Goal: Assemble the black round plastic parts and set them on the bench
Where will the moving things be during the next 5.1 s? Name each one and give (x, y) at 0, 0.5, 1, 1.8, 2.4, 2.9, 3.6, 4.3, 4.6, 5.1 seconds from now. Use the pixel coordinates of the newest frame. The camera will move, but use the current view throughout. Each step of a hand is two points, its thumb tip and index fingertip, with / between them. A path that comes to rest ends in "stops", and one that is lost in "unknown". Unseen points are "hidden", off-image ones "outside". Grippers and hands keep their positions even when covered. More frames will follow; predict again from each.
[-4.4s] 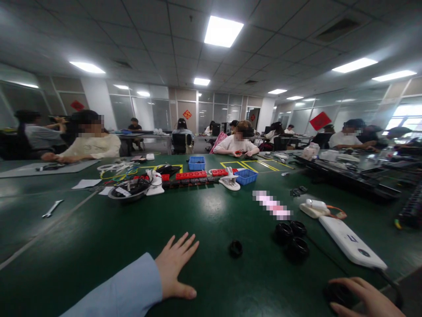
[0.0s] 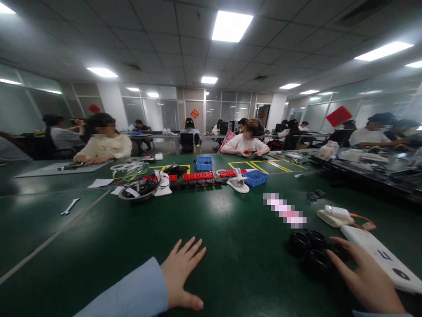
small black threaded ring: (299, 239) (299, 239) (299, 239) (297, 235) (297, 238) (296, 237) (252, 232) (240, 231) (236, 231) (228, 230)
black round plastic housing: (299, 245) (299, 245) (299, 245) (296, 241) (296, 242) (295, 242) (252, 236) (240, 236) (236, 236) (228, 235)

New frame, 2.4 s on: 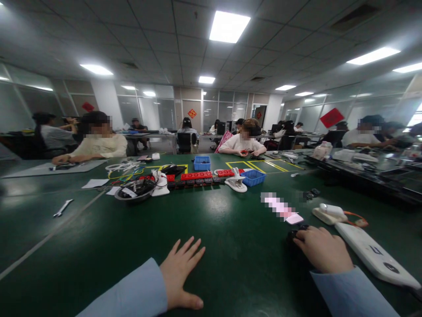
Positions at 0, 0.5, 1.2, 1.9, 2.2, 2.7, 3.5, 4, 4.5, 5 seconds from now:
small black threaded ring: (294, 235) (293, 235) (250, 230) (239, 230) (234, 230) (227, 229) (207, 231) (193, 253) stops
black round plastic housing: (293, 240) (292, 240) (250, 235) (239, 234) (235, 234) (227, 234) (207, 236) (191, 260) stops
right hand: (296, 238)/(297, 242) (295, 237)/(295, 242) (251, 232)/(254, 236) (239, 231)/(242, 235) (234, 230)/(237, 235) (227, 230)/(230, 234) (206, 236)/(208, 236) (191, 262)/(191, 258) (217, 258)/(205, 246) (204, 286)/(192, 242)

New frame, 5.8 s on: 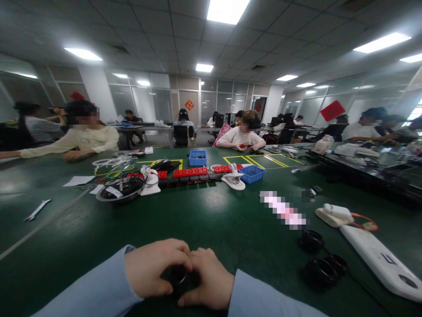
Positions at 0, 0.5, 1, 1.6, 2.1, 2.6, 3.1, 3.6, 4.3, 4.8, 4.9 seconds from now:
small black threaded ring: (178, 275) (179, 274) (180, 278) (181, 285) (183, 279) (186, 277) stops
black round plastic housing: (182, 282) (184, 281) (187, 289) (185, 291) (188, 286) (193, 282) (193, 278) (190, 288) (190, 284) (197, 278) (192, 289)
left hand: (166, 293)/(193, 271) (175, 297)/(184, 273) unknown
right hand: (177, 309)/(177, 270) (176, 307)/(180, 274) (174, 315)/(186, 274) outside/(181, 279) outside/(178, 275) outside/(182, 277) outside/(185, 280) outside/(184, 279) outside/(185, 276) (186, 304)/(185, 277) (184, 310)/(183, 277)

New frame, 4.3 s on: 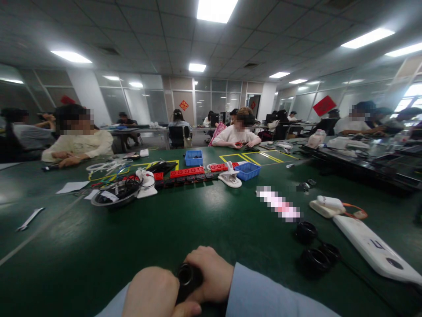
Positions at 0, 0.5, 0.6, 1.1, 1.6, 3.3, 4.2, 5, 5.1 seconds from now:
small black threaded ring: (186, 274) (185, 274) (185, 274) (185, 274) (185, 260) (196, 255) (188, 267) stops
black round plastic housing: (189, 282) (196, 275) (191, 286) (189, 280) (189, 265) (197, 263) (195, 273) stops
right hand: (183, 314)/(184, 274) (185, 301)/(184, 276) (184, 307)/(182, 276) (182, 314)/(186, 274) (182, 291)/(192, 264) (191, 280)/(190, 259) (182, 296)/(188, 265) (185, 296)/(190, 269) (185, 295)/(190, 269)

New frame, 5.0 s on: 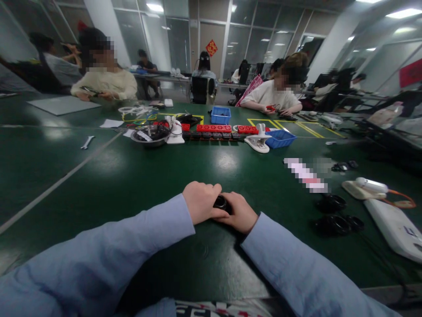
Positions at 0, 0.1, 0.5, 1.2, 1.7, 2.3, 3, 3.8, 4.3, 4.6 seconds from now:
small black threaded ring: (220, 202) (219, 201) (221, 207) (219, 200) (220, 200) (221, 212) (220, 207) stops
left hand: (229, 214)/(214, 196) (231, 213)/(218, 195) (215, 211)/(233, 213) (225, 209)/(218, 197) (234, 207)/(220, 192) (212, 218)/(232, 211) (227, 218)/(220, 200) (214, 215)/(228, 212) (228, 219)/(217, 198) (216, 222)/(229, 207)
right hand: (212, 217)/(216, 203) (212, 217)/(215, 203) (214, 218)/(212, 201) (213, 216)/(218, 206) (214, 215)/(219, 207) (217, 230)/(212, 209) (215, 225)/(217, 210) (215, 224)/(214, 207) (213, 225)/(216, 210) (210, 223)/(214, 206)

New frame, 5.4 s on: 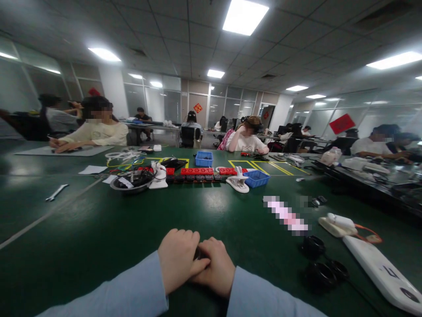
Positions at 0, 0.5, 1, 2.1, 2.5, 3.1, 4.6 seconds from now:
small black threaded ring: (197, 253) (195, 257) (197, 258) (197, 277) (197, 290) (194, 259) (191, 272)
black round plastic housing: (200, 256) (196, 265) (199, 264) (201, 282) (198, 298) (199, 266) (192, 281)
left hand: (208, 260)/(195, 250) (188, 274)/(197, 240) (198, 277)/(197, 254) (195, 290)/(207, 276) (190, 299)/(218, 302) (206, 265)/(189, 257) unknown
right hand: (184, 277)/(196, 264) (187, 291)/(195, 260) (191, 291)/(196, 262) (192, 312)/(194, 278) outside/(194, 286) (185, 290)/(198, 271) (188, 306)/(194, 276)

